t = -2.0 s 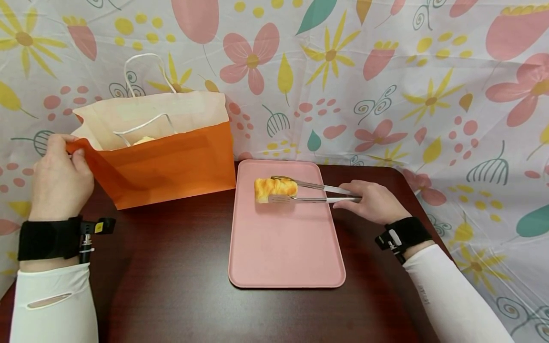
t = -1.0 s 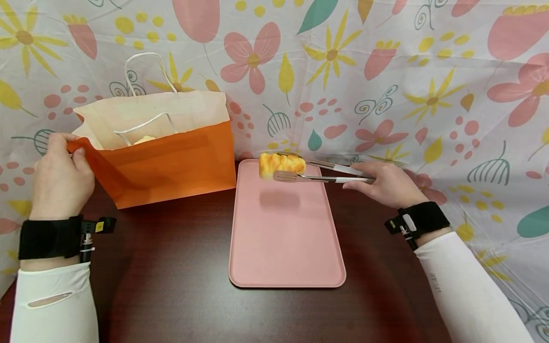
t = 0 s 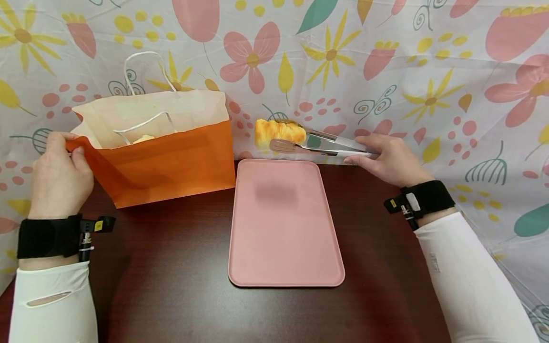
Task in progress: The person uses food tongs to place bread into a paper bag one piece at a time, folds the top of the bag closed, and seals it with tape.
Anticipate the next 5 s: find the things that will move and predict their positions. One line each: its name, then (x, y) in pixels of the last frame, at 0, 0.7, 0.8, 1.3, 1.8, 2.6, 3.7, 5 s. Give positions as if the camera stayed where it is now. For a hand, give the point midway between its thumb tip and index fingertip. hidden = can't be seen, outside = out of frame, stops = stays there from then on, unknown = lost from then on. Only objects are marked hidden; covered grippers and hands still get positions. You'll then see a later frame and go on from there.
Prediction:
golden bread piece: (280, 133) (259, 100) (256, 96) (230, 85) (196, 86) (186, 110) (184, 118) hidden
metal tongs with white handles: (323, 145) (304, 112) (301, 109) (277, 94) (246, 90) (222, 108) (215, 111) (215, 115)
right hand: (359, 152) (344, 125) (342, 120) (319, 109) (289, 101) (265, 110) (254, 114) (253, 119)

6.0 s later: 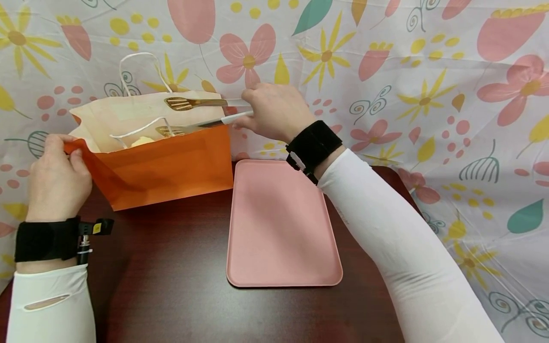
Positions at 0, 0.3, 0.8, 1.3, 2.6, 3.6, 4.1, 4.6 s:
metal tongs with white handles: (210, 112) (220, 108) (267, 108) (318, 121) (360, 187) (354, 197) (350, 200) hidden
right hand: (252, 119) (261, 118) (303, 124) (350, 143) (386, 206) (375, 216) (367, 222) unknown

